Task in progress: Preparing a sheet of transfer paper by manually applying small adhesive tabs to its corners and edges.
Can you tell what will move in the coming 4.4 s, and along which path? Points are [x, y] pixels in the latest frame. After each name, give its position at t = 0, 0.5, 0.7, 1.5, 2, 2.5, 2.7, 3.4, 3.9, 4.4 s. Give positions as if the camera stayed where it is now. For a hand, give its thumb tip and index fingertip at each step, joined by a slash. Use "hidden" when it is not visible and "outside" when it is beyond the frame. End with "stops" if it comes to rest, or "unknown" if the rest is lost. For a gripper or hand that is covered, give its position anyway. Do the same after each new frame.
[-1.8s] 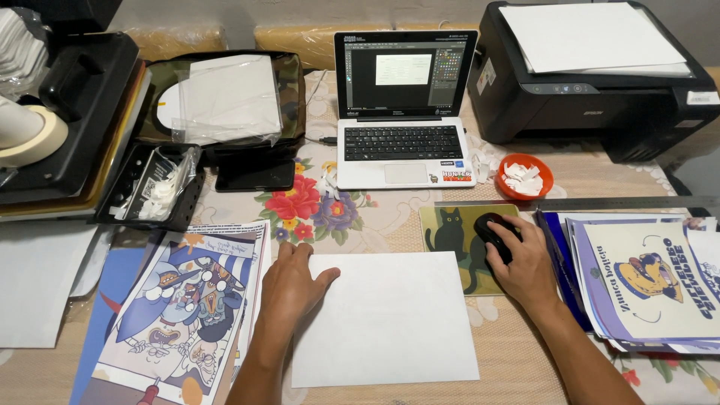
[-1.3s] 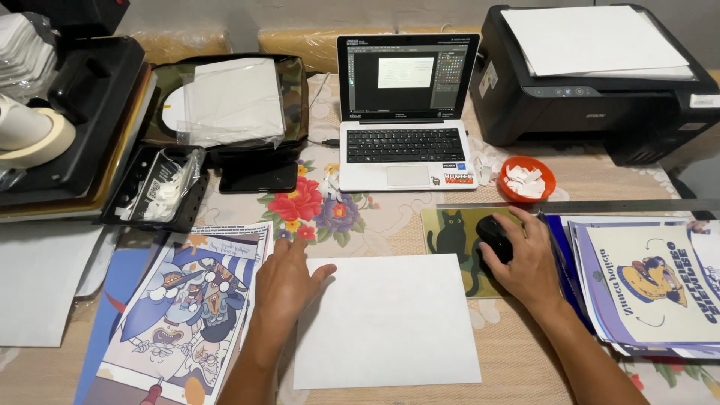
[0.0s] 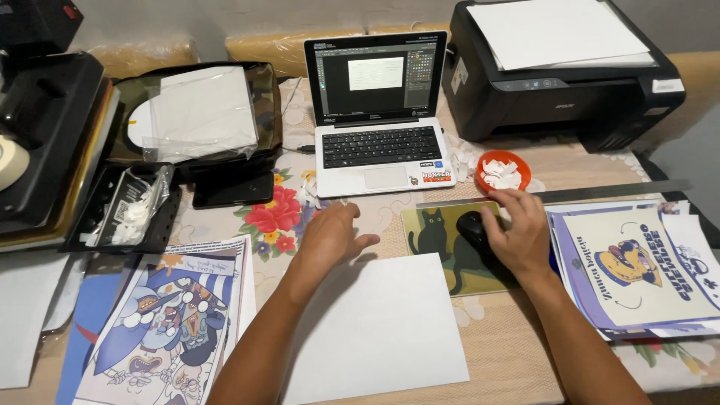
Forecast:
small white adhesive tab: hidden hidden hidden hidden [480, 165] [434, 236] [432, 247] stops
left hand: [374, 243]/[355, 219] [375, 261]/[355, 235] [375, 267]/[355, 241] [375, 273]/[357, 247] [389, 267]/[374, 245] [423, 228]/[431, 229] [424, 238]/[431, 244] [423, 248]/[432, 252] [428, 250]/[434, 251] [427, 251]/[431, 256]
right hand: [483, 209]/[489, 196] [512, 177]/[508, 169] [512, 177]/[508, 169] [510, 178]/[508, 175] [484, 175]/[481, 162] [444, 242]/[440, 231] [444, 244]/[438, 239] [443, 249]/[434, 248] [436, 257]/[437, 251] [438, 254]/[437, 246]

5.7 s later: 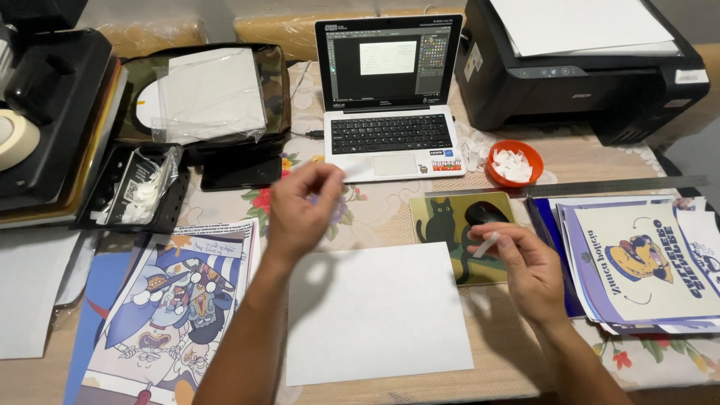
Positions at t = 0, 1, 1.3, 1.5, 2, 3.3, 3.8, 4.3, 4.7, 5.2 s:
small white adhesive tab: [486, 244] [463, 278] [461, 279] [460, 280] [456, 284] [457, 284] [474, 273] [466, 282] [460, 272] [442, 275]
small white tab backing strip: [339, 175] [320, 168] [391, 167] [436, 154] [469, 141] hidden hidden hidden hidden hidden
left hand: [337, 175]/[344, 180] [316, 166]/[322, 175] [390, 163]/[393, 174] [435, 153]/[434, 166] [470, 139]/[472, 146] [457, 161]/[458, 171] [474, 242]/[463, 254] [381, 251]/[378, 244] [353, 262]/[349, 242] [416, 259]/[424, 254]
right hand: [504, 235]/[485, 237] [478, 269]/[455, 277] [475, 272]/[453, 278] [472, 274]/[452, 280] [468, 275]/[449, 278] [469, 274]/[449, 279] [484, 273]/[478, 266] [477, 282]/[471, 273] [474, 280]/[466, 272] [455, 284]/[445, 274]

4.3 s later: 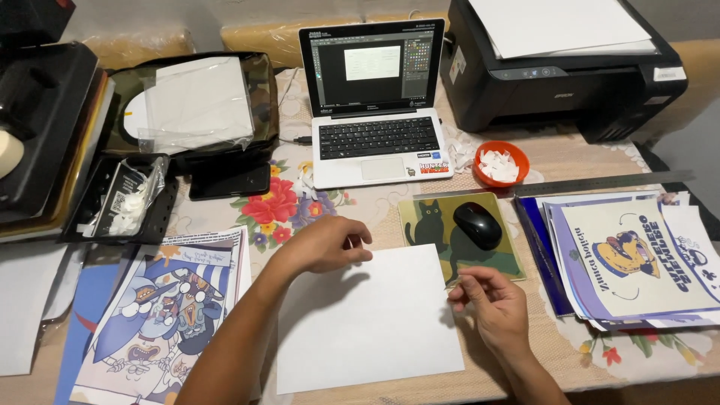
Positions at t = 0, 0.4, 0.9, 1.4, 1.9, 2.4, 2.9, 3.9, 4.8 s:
small white adhesive tab: [453, 283] [448, 273] [429, 277] [384, 270] [302, 221] [319, 241] [345, 239] [392, 245] [391, 252]
left hand: [368, 256]/[366, 248] [341, 267]/[337, 247] [402, 262]/[410, 258] [380, 270]/[379, 255] [303, 230]/[296, 206] [322, 254]/[320, 228] [343, 258]/[348, 222] [395, 257]/[397, 234] [387, 247]/[394, 225]
right hand: [464, 283]/[458, 274] [462, 282]/[453, 274] [441, 286]/[431, 276] [401, 284]/[398, 279] [368, 284]/[365, 234] [373, 303]/[367, 243] [376, 274]/[372, 243] [395, 271]/[392, 245] [396, 263]/[394, 251]

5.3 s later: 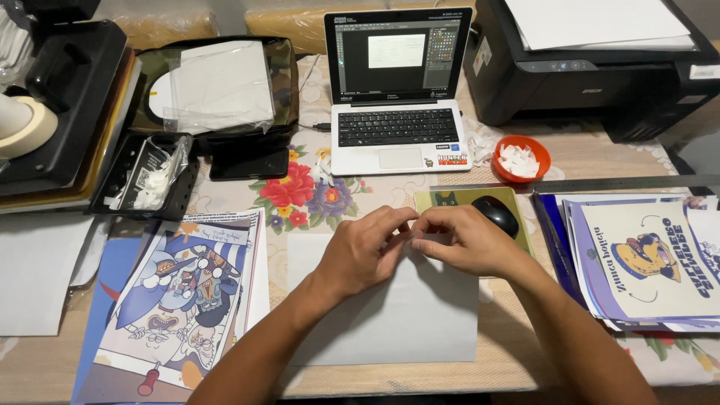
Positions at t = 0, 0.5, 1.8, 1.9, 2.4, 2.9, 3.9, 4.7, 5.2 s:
small white adhesive tab: [409, 239] [408, 230] [395, 235] [395, 234] [395, 244] hidden hidden hidden hidden
left hand: [405, 234]/[416, 216] [402, 227]/[401, 198] [393, 239]/[395, 208] [392, 239]/[396, 206] [395, 243]/[389, 239] [402, 256]/[385, 249] [402, 237]/[394, 239] [397, 230]/[387, 234] [387, 226]/[382, 236]
right hand: [415, 245]/[416, 243] [423, 257]/[422, 221] [428, 257]/[414, 222] [429, 259]/[414, 222] [428, 259]/[413, 223] [428, 259]/[415, 222] [442, 246]/[438, 223] [459, 261]/[469, 225] [459, 293]/[465, 268]

